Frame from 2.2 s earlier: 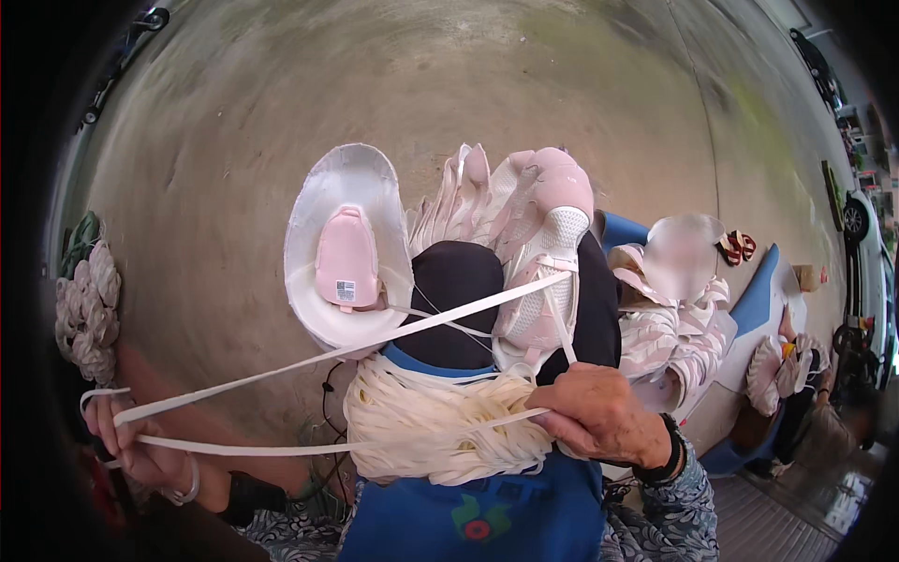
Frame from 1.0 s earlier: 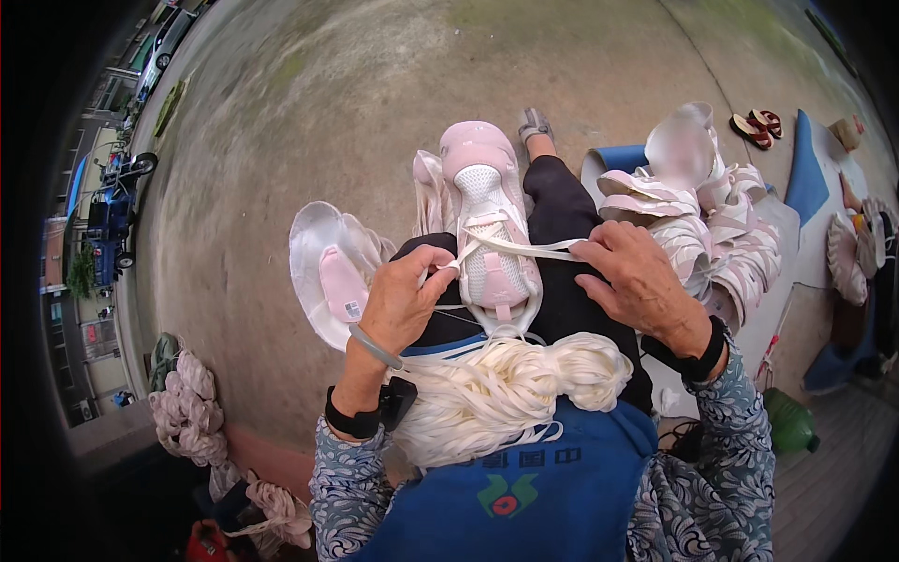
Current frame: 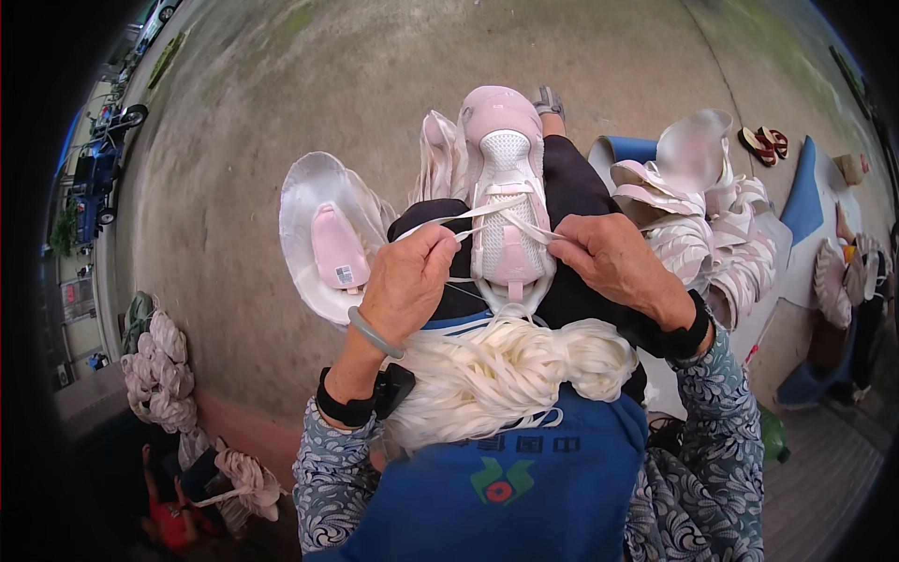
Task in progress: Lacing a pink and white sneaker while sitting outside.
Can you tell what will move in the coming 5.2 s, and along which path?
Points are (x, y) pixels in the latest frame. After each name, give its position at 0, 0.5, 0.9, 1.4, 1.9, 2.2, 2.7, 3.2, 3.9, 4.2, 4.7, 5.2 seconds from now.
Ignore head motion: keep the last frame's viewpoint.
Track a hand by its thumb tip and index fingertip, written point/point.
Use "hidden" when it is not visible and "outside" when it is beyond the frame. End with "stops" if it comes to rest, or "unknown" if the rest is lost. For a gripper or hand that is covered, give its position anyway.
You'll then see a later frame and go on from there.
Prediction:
white shoelace: (501, 208) (509, 205) (509, 201) (510, 197) (511, 200) (512, 199) (514, 195) (510, 202) (473, 183) (509, 201) (497, 231) (538, 290)
pink and white sneaker upper: (507, 197) (507, 197) (507, 197) (510, 195) (510, 196) (511, 197) (512, 197) (505, 189) (506, 172) (505, 187) (509, 200) (509, 200)
left hand: (456, 240)/(455, 247) (455, 227)/(453, 217) (457, 224)/(456, 217) (462, 201)/(459, 197) (477, 206)/(472, 204) (487, 230)/(473, 202) (481, 220)/(477, 190) (482, 225)/(466, 191) (489, 220)/(488, 203) (479, 229)/(480, 200) (556, 373)/(584, 356) (550, 467)/(580, 465)
right hand: (556, 249)/(566, 243) (576, 224)/(576, 220) (562, 200)/(560, 196) (558, 200)/(558, 198) (546, 211)/(559, 193) (544, 238)/(559, 210) (554, 233)/(550, 210) (498, 283)/(496, 270) (504, 215)/(505, 208) (504, 245)/(516, 243) (570, 302)/(565, 281) (639, 534)/(611, 515)

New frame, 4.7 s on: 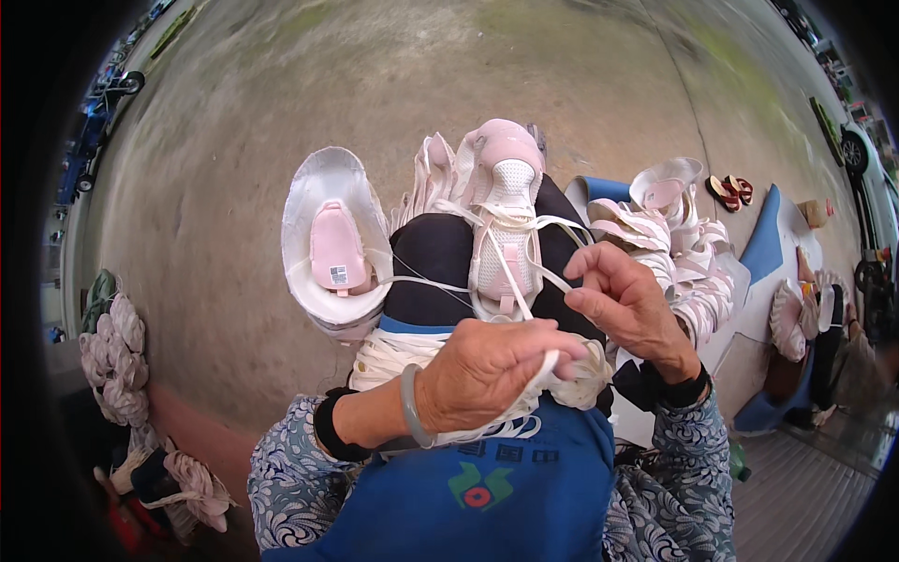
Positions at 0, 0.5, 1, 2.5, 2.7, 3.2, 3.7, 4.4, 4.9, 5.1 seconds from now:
white shoelace: (506, 242) (553, 287) (529, 322) (510, 254) (516, 250) (503, 250) (499, 245) (498, 242) (506, 229) (516, 237)
left hand: (553, 369)/(578, 354) (557, 448)/(579, 449) (522, 379)/(524, 399) (491, 225)/(485, 218) (486, 219)/(484, 213) (483, 228)/(461, 237) (474, 280)/(479, 294) (382, 305)/(402, 335) (161, 318)/(165, 319) (168, 293)/(175, 270)
right hand: (562, 310)/(558, 292) (643, 504)/(612, 492) (565, 506)/(519, 482) (510, 351)/(520, 350) (507, 345)/(514, 348) (450, 374)/(461, 365) (474, 375)/(475, 366) (567, 299)/(566, 300) (779, 234)/(767, 228) (722, 222)/(696, 219)

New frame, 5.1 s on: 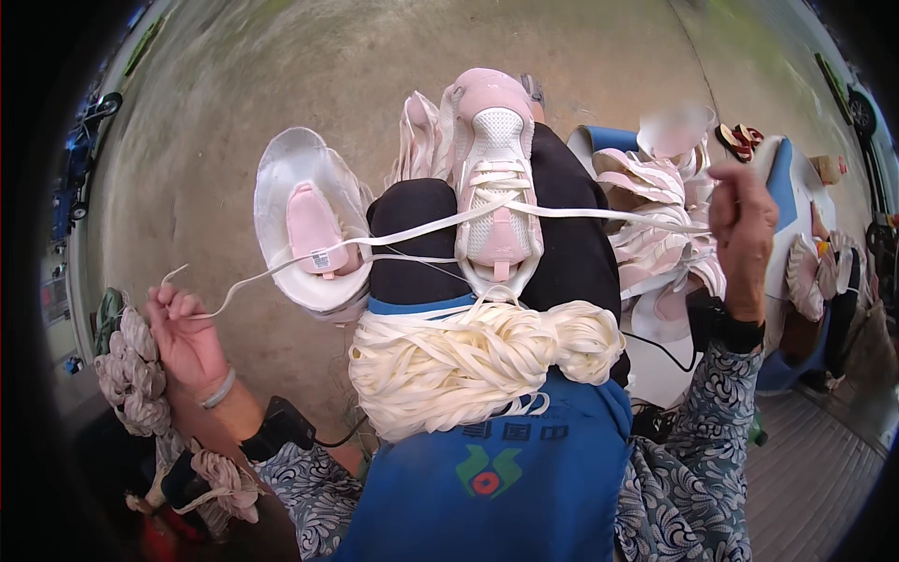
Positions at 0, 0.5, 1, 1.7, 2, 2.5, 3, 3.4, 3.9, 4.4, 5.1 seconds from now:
white shoelace: (499, 205) (495, 205) (495, 199) (476, 201) (496, 197) (492, 198) (493, 195) (498, 194) (498, 194) (498, 188) (499, 176)
left hand: (159, 312)/(162, 288) (450, 196)/(448, 198) (450, 210)/(439, 214) (437, 213)/(433, 213) (422, 202)/(415, 202) (436, 222)/(433, 219) (438, 204)/(439, 197) (446, 199)/(445, 195) (454, 202)/(449, 197) (459, 229)/(458, 185) (451, 201)/(465, 180)
right hand: (741, 177)/(712, 172) (555, 236)/(565, 243) (598, 220)/(594, 213) (526, 222)/(505, 192) (564, 219)/(566, 196) (559, 260)/(562, 251) (555, 226)/(554, 220) (553, 205)/(550, 203) (550, 202)/(552, 206) (545, 201)/(552, 216) (546, 214)/(550, 199)

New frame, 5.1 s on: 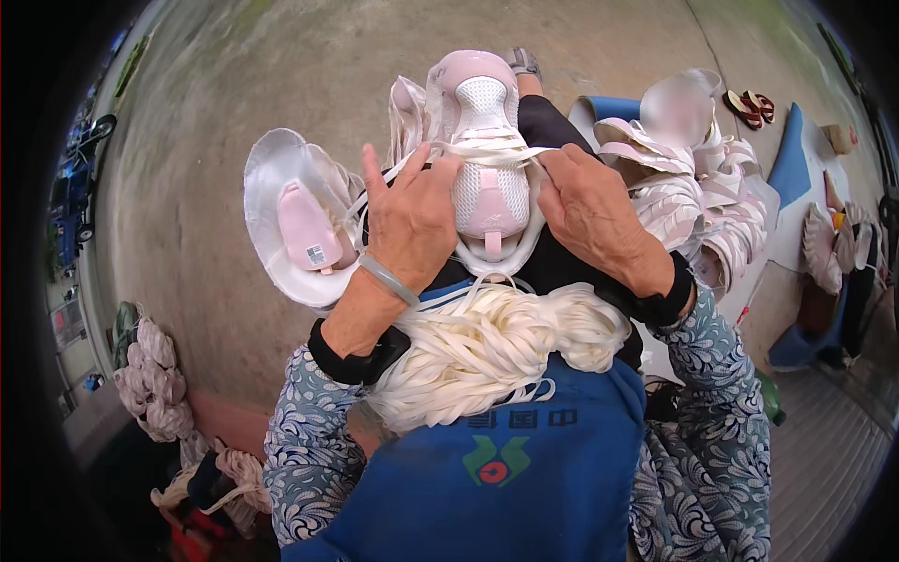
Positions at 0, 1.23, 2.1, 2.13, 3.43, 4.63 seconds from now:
left hand: (441, 185)/(454, 161) (445, 187)/(438, 173) (481, 270)/(487, 255) (474, 242)/(475, 228) (468, 193)/(470, 186) (471, 182)/(470, 168)
right hand: (544, 191)/(548, 175) (481, 191)/(491, 181) (551, 275)/(575, 274) (552, 252)/(580, 254) (516, 188)/(518, 172) (525, 189)/(526, 184)

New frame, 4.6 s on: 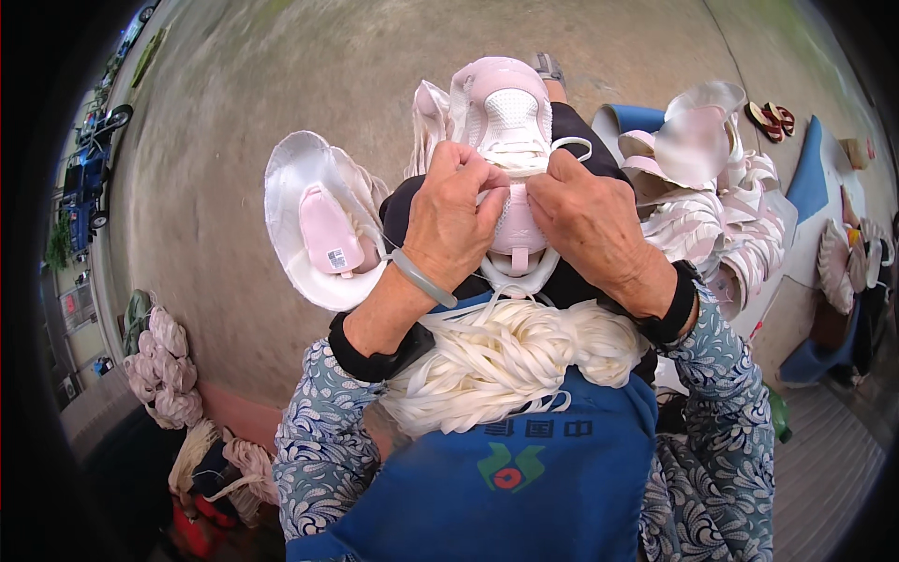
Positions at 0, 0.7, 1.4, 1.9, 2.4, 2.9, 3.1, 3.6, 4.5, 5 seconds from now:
white shoelace: (515, 164) (520, 183) (510, 161) (507, 166) (500, 165) (524, 166) (517, 169) stops
pink and white sneaker upper: (513, 169) (510, 175) (507, 173) (506, 177) (494, 174) (506, 163) stops
left hand: (496, 193)/(495, 179) (710, 449)/(714, 438) (485, 202)/(489, 181) (462, 224)/(455, 213) (473, 238)/(462, 229) (501, 202)/(503, 186) (502, 207)/(498, 194) (494, 190)/(495, 180) (497, 217)/(488, 212) (482, 209)/(478, 205)
right hand: (550, 202)/(551, 198) (603, 214)/(588, 199) (535, 214)/(546, 192) (533, 216)/(539, 204) (511, 217)/(537, 224) (550, 189)/(560, 180) (540, 200)/(548, 192) (533, 194)/(545, 196) (551, 212)/(547, 183) (534, 235)/(544, 226)

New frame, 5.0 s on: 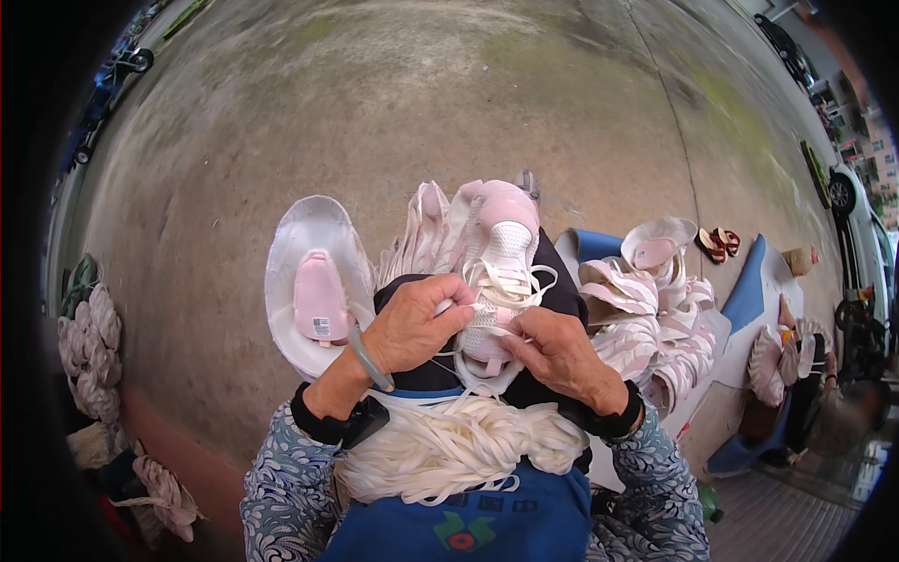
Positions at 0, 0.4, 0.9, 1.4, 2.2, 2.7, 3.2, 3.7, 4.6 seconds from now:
left hand: (471, 316)/(465, 311) (489, 327)/(482, 322) (486, 318)/(482, 313) (492, 311)/(491, 300) (488, 310)/(483, 306) (488, 314)/(484, 309) (489, 312)/(489, 304) (487, 313)/(492, 305) (483, 307)/(486, 297)
right hand: (507, 344)/(516, 337) (527, 409)/(539, 401) (519, 334)/(530, 323) (544, 376)/(546, 361) (573, 322)/(566, 301) (532, 323)/(533, 315) (534, 321)/(538, 319) (525, 316)/(524, 309) (514, 315)/(513, 311)

